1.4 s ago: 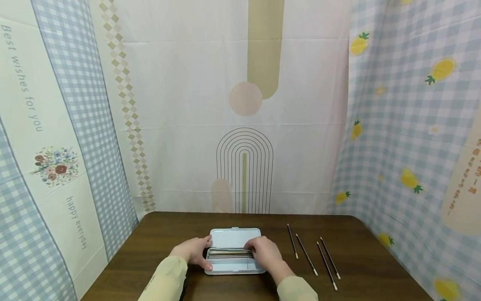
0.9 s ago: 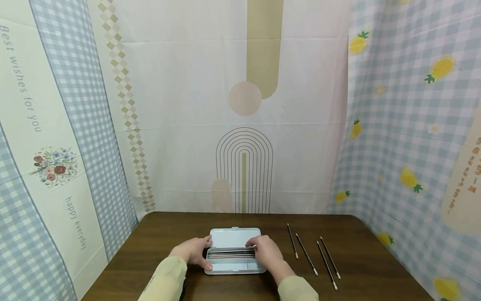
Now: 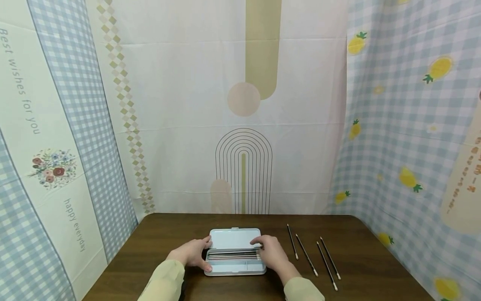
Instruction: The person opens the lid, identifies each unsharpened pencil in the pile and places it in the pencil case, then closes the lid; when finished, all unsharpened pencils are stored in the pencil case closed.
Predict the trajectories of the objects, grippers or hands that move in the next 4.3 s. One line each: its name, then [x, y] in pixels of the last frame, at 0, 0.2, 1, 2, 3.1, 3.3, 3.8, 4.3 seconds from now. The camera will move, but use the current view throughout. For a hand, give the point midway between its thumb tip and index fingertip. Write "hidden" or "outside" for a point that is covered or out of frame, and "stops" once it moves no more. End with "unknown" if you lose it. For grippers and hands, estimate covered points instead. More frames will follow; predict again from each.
left hand: [214, 255] [214, 255] [214, 252] [210, 241] [211, 244] [212, 244] [212, 243] [214, 229]

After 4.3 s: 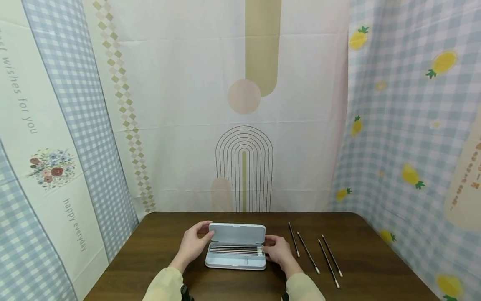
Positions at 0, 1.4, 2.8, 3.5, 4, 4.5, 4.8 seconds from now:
left hand: [215, 228] [218, 240] [234, 261] [234, 261] [235, 261] [236, 260] [237, 258]
right hand: [264, 243] [256, 245] [254, 261] [255, 262] [255, 263] [256, 261] [257, 259]

